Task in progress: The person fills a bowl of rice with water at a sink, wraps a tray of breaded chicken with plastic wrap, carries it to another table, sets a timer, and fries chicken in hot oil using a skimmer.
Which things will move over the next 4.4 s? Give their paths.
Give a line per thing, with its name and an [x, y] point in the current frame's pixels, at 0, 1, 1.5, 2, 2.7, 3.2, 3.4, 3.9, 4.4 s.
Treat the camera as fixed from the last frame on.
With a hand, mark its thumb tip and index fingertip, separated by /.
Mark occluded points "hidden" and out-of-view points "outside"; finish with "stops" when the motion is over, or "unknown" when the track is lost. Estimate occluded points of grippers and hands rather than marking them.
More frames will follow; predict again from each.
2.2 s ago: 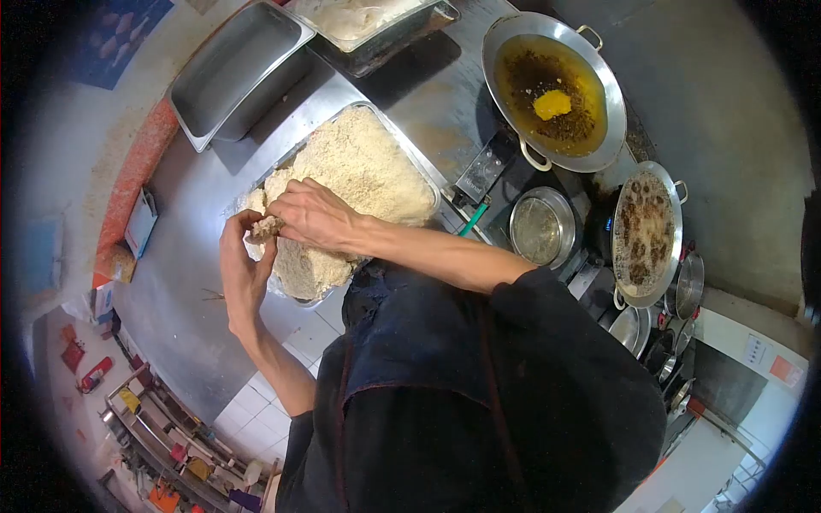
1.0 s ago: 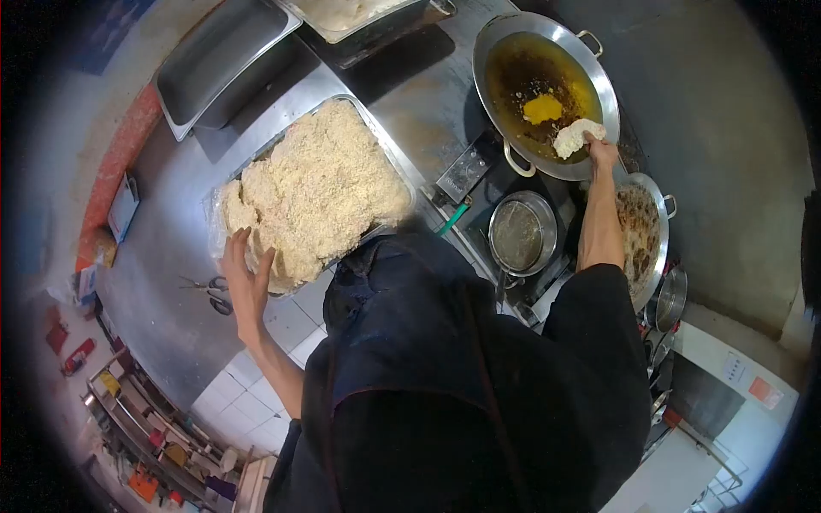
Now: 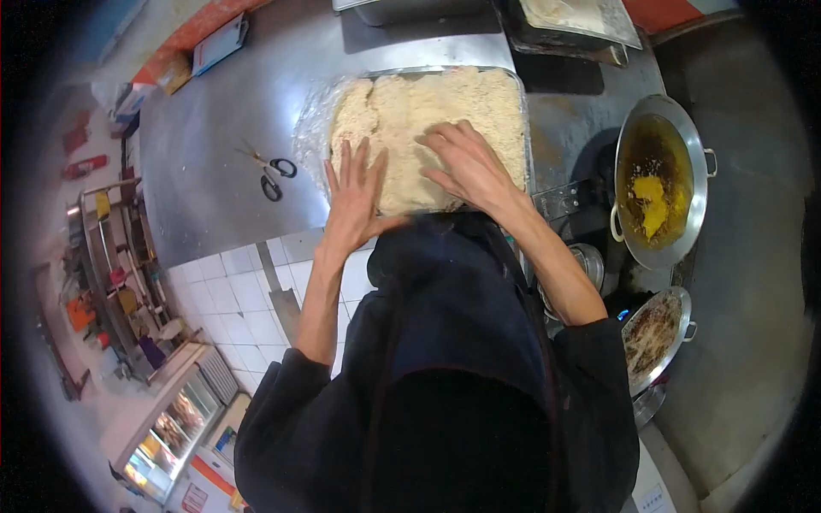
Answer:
breaded chicken cutlet: [434, 177] [426, 152] [562, 118] [656, 200] [686, 220] [686, 220] hidden hidden hidden
breaded chicken cutlet: hidden [369, 160] [388, 159] [402, 158] [427, 152] [506, 125] [664, 144] [653, 156] hidden
left hand: [404, 214]/[384, 151] [377, 156]/[379, 142] [376, 153]/[374, 136] [395, 155]/[390, 140] [413, 155]/[418, 138] [429, 143]/[422, 100] [382, 150]/[364, 115] [362, 191]/[344, 170] [363, 196]/[342, 169]
right hand: [434, 166]/[430, 136] [432, 153]/[417, 131] [586, 141]/[593, 126] [664, 200]/[663, 212] [470, 175]/[481, 131] [524, 139]/[535, 113] [664, 151]/[667, 141] [660, 158]/[668, 162] [633, 131]/[634, 120]

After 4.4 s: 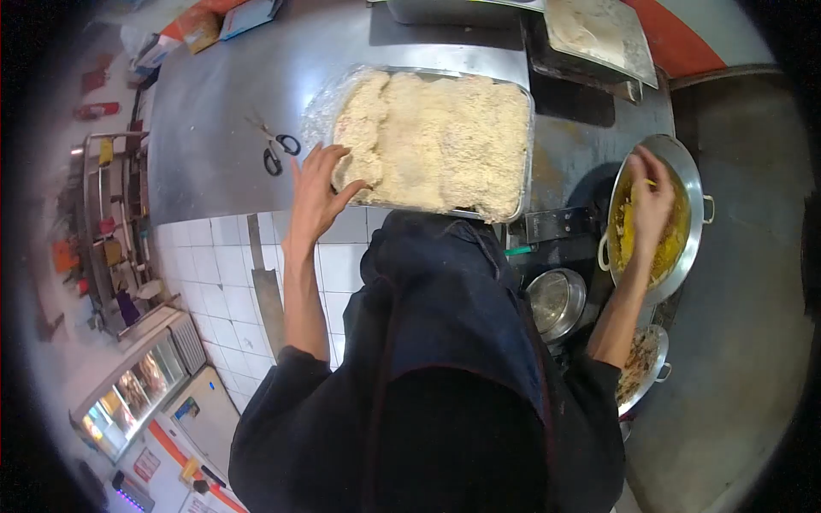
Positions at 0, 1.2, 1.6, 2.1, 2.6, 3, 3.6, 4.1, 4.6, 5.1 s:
breaded chicken cutlet: [361, 164] [650, 191] [670, 249] [664, 224] [664, 224] [664, 224] [664, 224] hidden hidden hidden
breaded chicken cutlet: [367, 103] [367, 103] [367, 103] [367, 103] [367, 103] [367, 94] [503, 107] [658, 208] [662, 212] hidden
left hand: [360, 182]/[345, 152] [371, 175]/[347, 145] [371, 176]/[341, 149] [367, 174]/[337, 152] [368, 140]/[348, 123] [334, 100]/[323, 91] [354, 124]/[345, 111] [365, 144]/[347, 122] [396, 156]/[382, 131] [460, 150]/[449, 118]
right hand: [633, 162]/[636, 152] [653, 214]/[656, 212] [674, 253]/[679, 259] [714, 233]/[719, 229] [435, 139]/[442, 120] [367, 111]/[386, 101] [519, 126]/[526, 122] [662, 213]/[667, 224] [700, 198]/[700, 194] [498, 163]/[513, 139]

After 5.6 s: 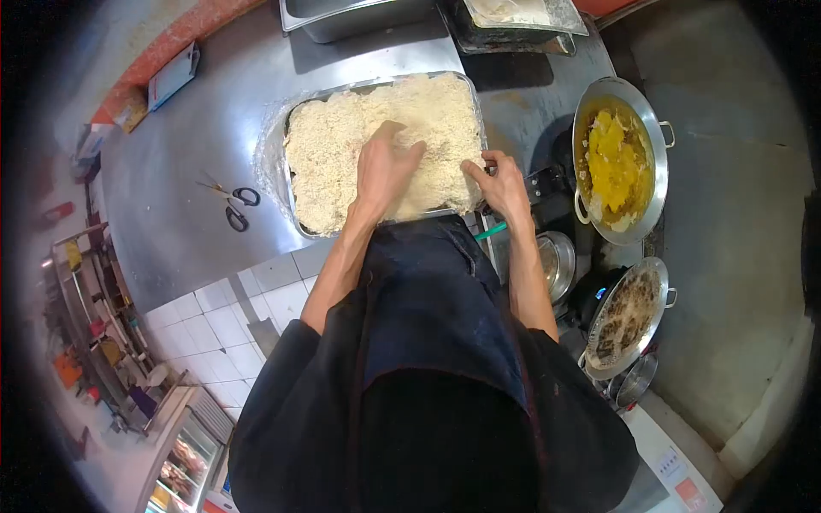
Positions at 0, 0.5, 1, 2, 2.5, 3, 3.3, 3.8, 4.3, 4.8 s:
breaded chicken cutlet: [462, 182] [462, 180] [462, 176] [609, 175] hidden hidden hidden hidden hidden hidden
breaded chicken cutlet: [408, 151] [393, 143] [328, 164] [364, 137] [420, 141] [651, 184] [645, 202] [638, 197] hidden hidden
left hand: [423, 144]/[397, 130] [381, 121]/[363, 119] [338, 132]/[323, 131] [364, 146]/[349, 144] [432, 148]/[429, 133] [393, 153]/[356, 115] [374, 177]/[331, 151] [348, 191]/[307, 169] [354, 166]/[339, 144] [363, 148]/[347, 122]
right hand: [467, 168]/[487, 156] [463, 164]/[487, 158] [450, 162]/[468, 150] [614, 152]/[620, 145] [436, 159]/[438, 138] [658, 190]/[660, 186] [650, 198]/[654, 200] [684, 174]/[688, 171] [522, 118]/[524, 97] [400, 104]/[412, 77]

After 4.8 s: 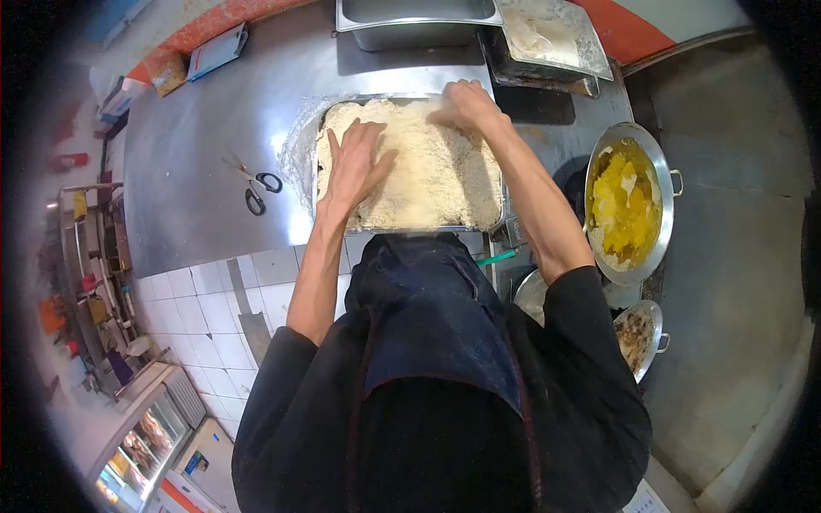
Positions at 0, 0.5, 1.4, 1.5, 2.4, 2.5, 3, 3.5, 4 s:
breaded chicken cutlet: [449, 121] [446, 118] [641, 190] [638, 189] hidden hidden hidden hidden hidden
breaded chicken cutlet: hidden hidden [367, 125] [371, 118] [374, 130] [367, 130] [386, 123] [425, 100] [446, 112]
left hand: [395, 153]/[383, 126] [389, 121]/[367, 97] [383, 118]/[364, 97] [375, 119]/[363, 99] [367, 134]/[369, 119] [364, 135]/[365, 119] [406, 206]/[386, 176] [406, 196]/[384, 165] [396, 192]/[382, 145]
right hand: [434, 120]/[448, 97] [436, 121]/[449, 102] [656, 194]/[658, 207] [653, 195]/[653, 205] [393, 133]/[396, 98] [374, 131]/[375, 105] [382, 113]/[397, 98] [434, 81]/[441, 77] [458, 92]/[463, 92]

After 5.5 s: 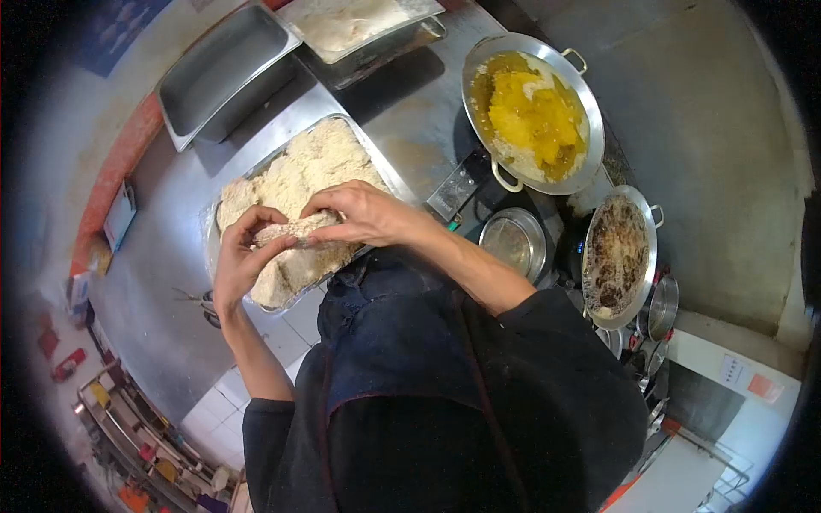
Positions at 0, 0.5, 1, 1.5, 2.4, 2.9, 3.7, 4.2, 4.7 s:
clear plastic wrap: [209, 237] [209, 237] [209, 237] [209, 237] [209, 237] [219, 265] [228, 251] [261, 228] [278, 227]
breaded chicken cutlet: [293, 231] [545, 108] [542, 120] hidden hidden hidden hidden hidden hidden
left hand: [290, 241]/[280, 222] [262, 235]/[247, 214] [259, 267]/[244, 251] [260, 260]/[258, 256] [216, 268]/[215, 287] [210, 270]/[215, 273] [253, 266]/[240, 267] [315, 233]/[307, 227] [382, 243]/[379, 235]
right hand: [316, 240]/[312, 215] [551, 105]/[554, 101] [563, 94]/[567, 91] [512, 103]/[507, 95] [373, 193]/[374, 187] [253, 243]/[230, 226] [214, 235]/[224, 203] [269, 165]/[266, 162] [282, 186]/[293, 173]

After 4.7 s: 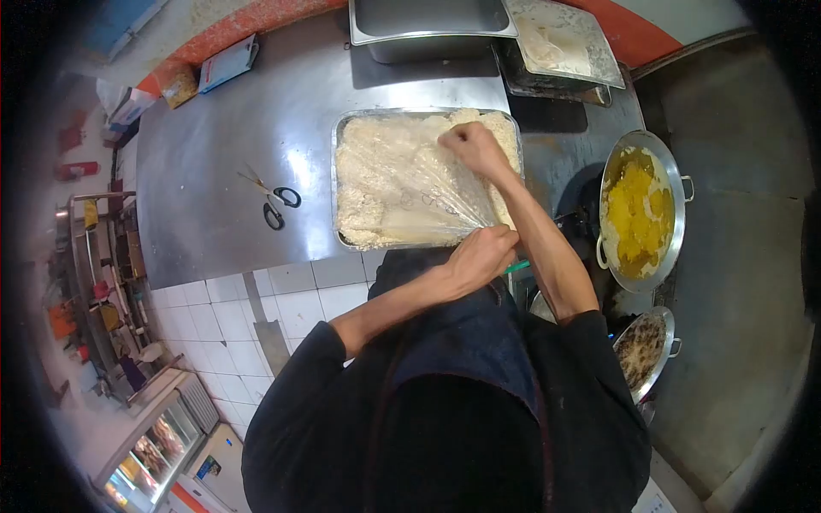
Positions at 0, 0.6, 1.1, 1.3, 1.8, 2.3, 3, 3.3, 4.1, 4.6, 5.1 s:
metal tray of breaded chicken: [428, 178] [428, 178] [428, 178] [428, 178] [429, 177] [410, 220] [348, 259] [351, 263] [479, 258] [461, 234] [405, 207]
clear plastic wrap: [417, 177] [429, 179] [421, 178] [422, 178] [428, 177] [409, 221] [345, 261] [348, 267] [491, 261] [474, 239] [406, 209]
left hand: [511, 252]/[512, 243] [517, 295]/[524, 282] [412, 237]/[412, 228] [419, 261]/[419, 255] [334, 170]/[332, 178] [310, 228]/[319, 241] [250, 324]/[272, 333] [257, 349]/[287, 366] [269, 283]/[262, 326] [277, 235]/[231, 260] [302, 185]/[258, 154]
right hand: [442, 144]/[452, 139] [521, 135]/[524, 130] [475, 112]/[478, 109] [489, 102]/[492, 100] [516, 162]/[515, 172] [517, 181]/[505, 183] [443, 122]/[432, 135] [445, 121]/[435, 134] [578, 178]/[566, 204] [621, 221]/[615, 250] [553, 256]/[545, 276]

